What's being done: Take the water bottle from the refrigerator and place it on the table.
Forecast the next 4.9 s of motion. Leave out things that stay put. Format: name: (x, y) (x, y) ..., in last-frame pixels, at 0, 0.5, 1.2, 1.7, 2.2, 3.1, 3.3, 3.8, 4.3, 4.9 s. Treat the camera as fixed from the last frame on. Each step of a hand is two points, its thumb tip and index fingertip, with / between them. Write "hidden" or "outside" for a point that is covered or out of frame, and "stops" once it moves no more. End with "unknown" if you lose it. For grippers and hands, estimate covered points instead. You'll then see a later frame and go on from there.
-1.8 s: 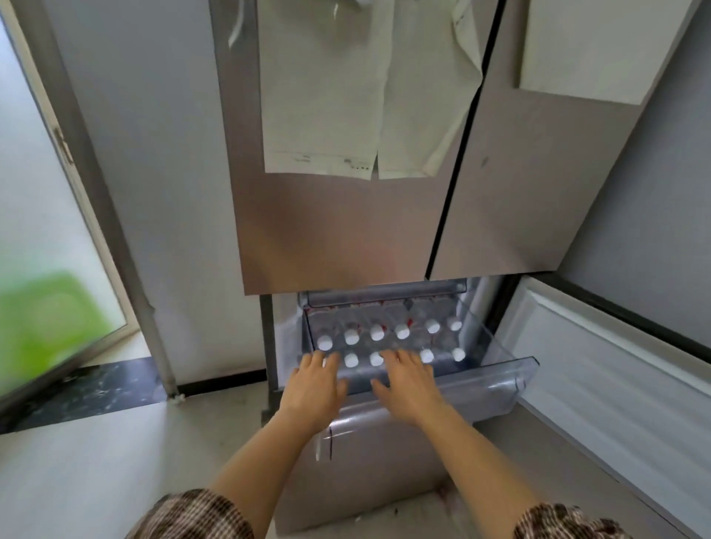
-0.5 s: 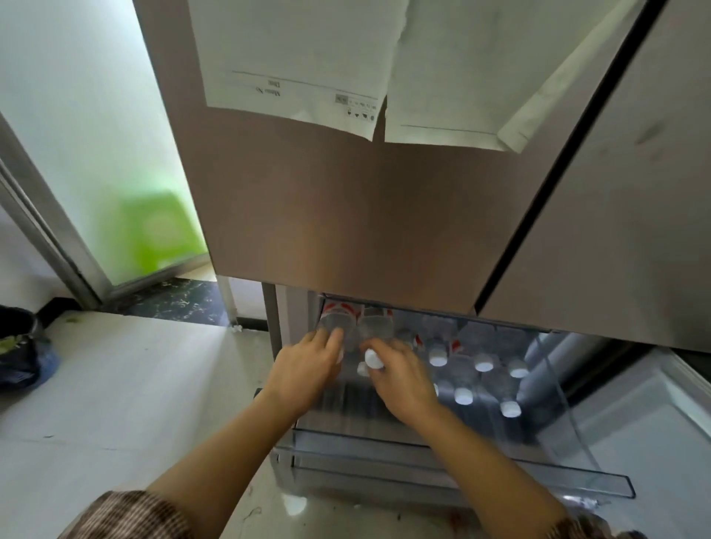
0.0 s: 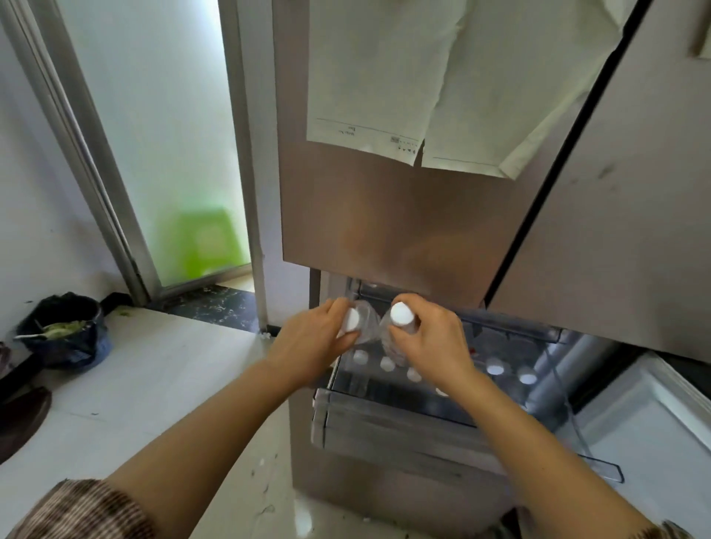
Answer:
clear water bottle with red label: (359, 322) (102, 420) outside hidden hidden hidden hidden hidden hidden hidden
clear water bottle with red label: (397, 331) (136, 453) hidden hidden hidden hidden hidden hidden hidden hidden
left hand: (364, 328)/(355, 301) (24, 439)/(1, 406) unknown
right hand: (393, 326)/(391, 308) (94, 418)/(107, 379) unknown

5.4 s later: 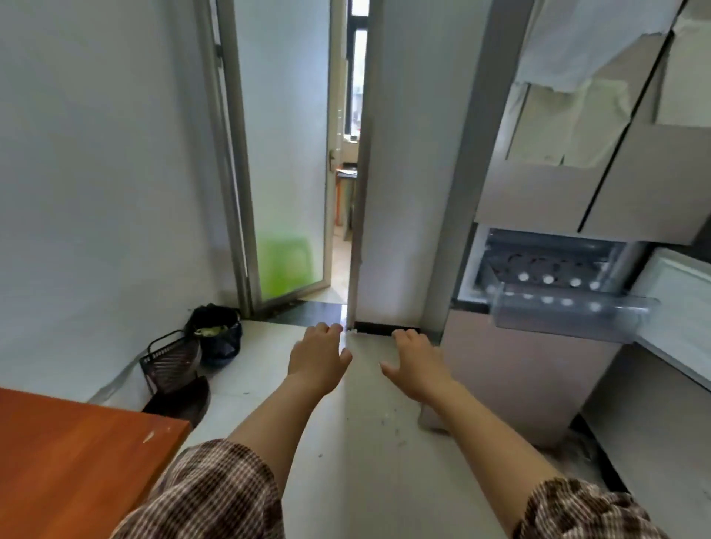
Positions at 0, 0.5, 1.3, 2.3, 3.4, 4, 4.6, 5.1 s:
clear water bottle with red label: hidden (522, 270) (522, 270) (535, 258) (387, 319) (76, 419) outside outside
clear water bottle with red label: hidden (547, 272) (547, 272) (552, 261) (418, 308) (136, 382) outside outside
left hand: (345, 345)/(338, 326) (492, 288)/(488, 276) (538, 278)/(535, 268) (538, 265)/(533, 256) (387, 302)/(377, 297) (62, 399)/(47, 392) outside outside
right hand: (380, 359)/(393, 329) (515, 299)/(528, 283) (557, 280)/(554, 269) (557, 270)/(547, 262) (415, 296)/(405, 284) (120, 373)/(101, 364) outside outside

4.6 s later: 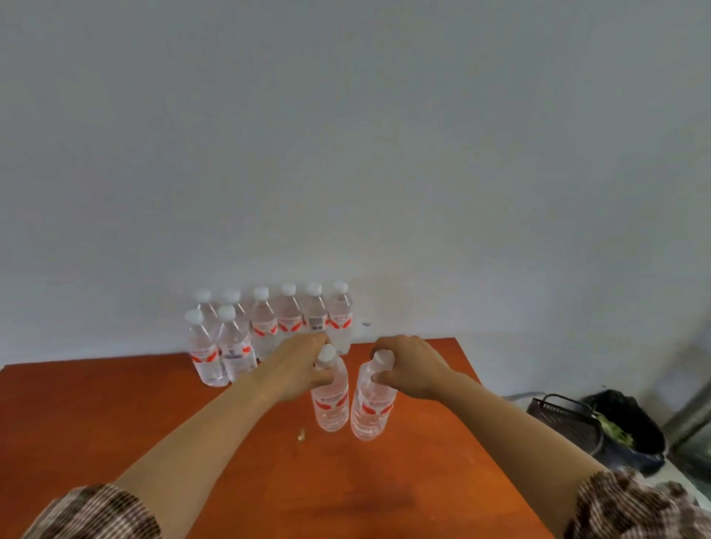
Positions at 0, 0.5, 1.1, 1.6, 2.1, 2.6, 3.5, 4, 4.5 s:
clear water bottle with red label: (330, 392) (268, 354) stops
clear water bottle with red label: (373, 398) (301, 353) (291, 347) stops
left hand: (330, 376)/(325, 361) (268, 330)/(267, 320) (261, 318)/(263, 304) (263, 318)/(262, 299) (268, 314)/(267, 297) (381, 352)/(384, 332) unknown
right hand: (372, 375)/(370, 354) (298, 331)/(297, 318) (283, 322)/(284, 312) (283, 321)/(289, 309) (293, 326)/(299, 301) (407, 362)/(423, 339) unknown

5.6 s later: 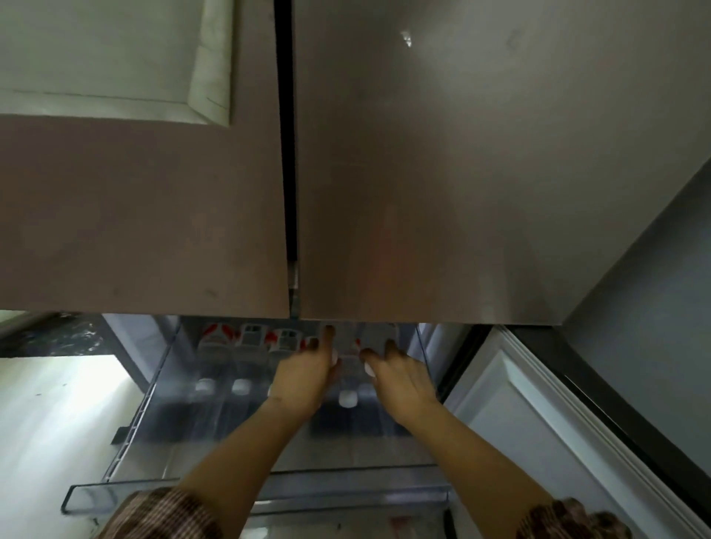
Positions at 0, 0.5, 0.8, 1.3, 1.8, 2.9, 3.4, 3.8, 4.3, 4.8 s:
clear water bottle with red label: (340, 341) (247, 377) outside hidden hidden hidden hidden hidden hidden hidden
clear water bottle with red label: (377, 341) (320, 380) (56, 526) hidden hidden hidden hidden hidden hidden hidden
left hand: (337, 352)/(331, 326) (240, 388)/(217, 371) outside unknown
right hand: (376, 367)/(364, 348) (314, 407)/(303, 385) (41, 528)/(3, 495) unknown

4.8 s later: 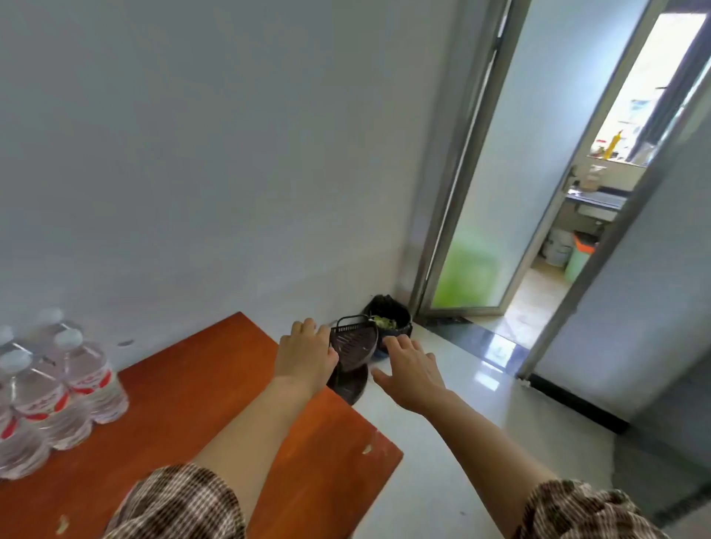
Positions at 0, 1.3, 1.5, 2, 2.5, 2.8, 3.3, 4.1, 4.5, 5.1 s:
clear water bottle with red label: hidden outside outside outside outside outside outside outside outside (385, 533)
left hand: (330, 342)/(326, 325) outside outside outside outside outside outside outside outside outside
right hand: (371, 364)/(384, 338) outside outside outside outside outside outside outside outside (383, 513)/(365, 492)

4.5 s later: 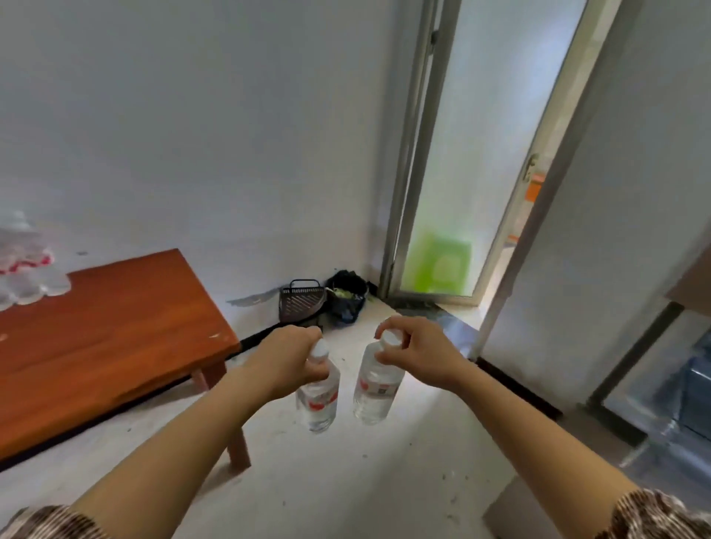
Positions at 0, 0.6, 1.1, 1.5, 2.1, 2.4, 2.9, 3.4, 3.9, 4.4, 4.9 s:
clear water bottle with red label: (318, 391) (45, 329) outside outside outside outside outside outside hidden hidden hidden
clear water bottle with red label: (379, 380) (106, 315) outside outside outside outside outside outside hidden hidden hidden
left hand: (327, 362)/(315, 354) (45, 309)/(39, 301) outside outside outside outside outside (29, 272)/(41, 261) (274, 337)/(285, 316) (521, 372)/(533, 347) outside
right hand: (379, 355)/(376, 342) (91, 292)/(88, 282) outside outside outside outside outside (53, 285)/(83, 263) (301, 360)/(334, 339) (558, 405)/(599, 395) outside

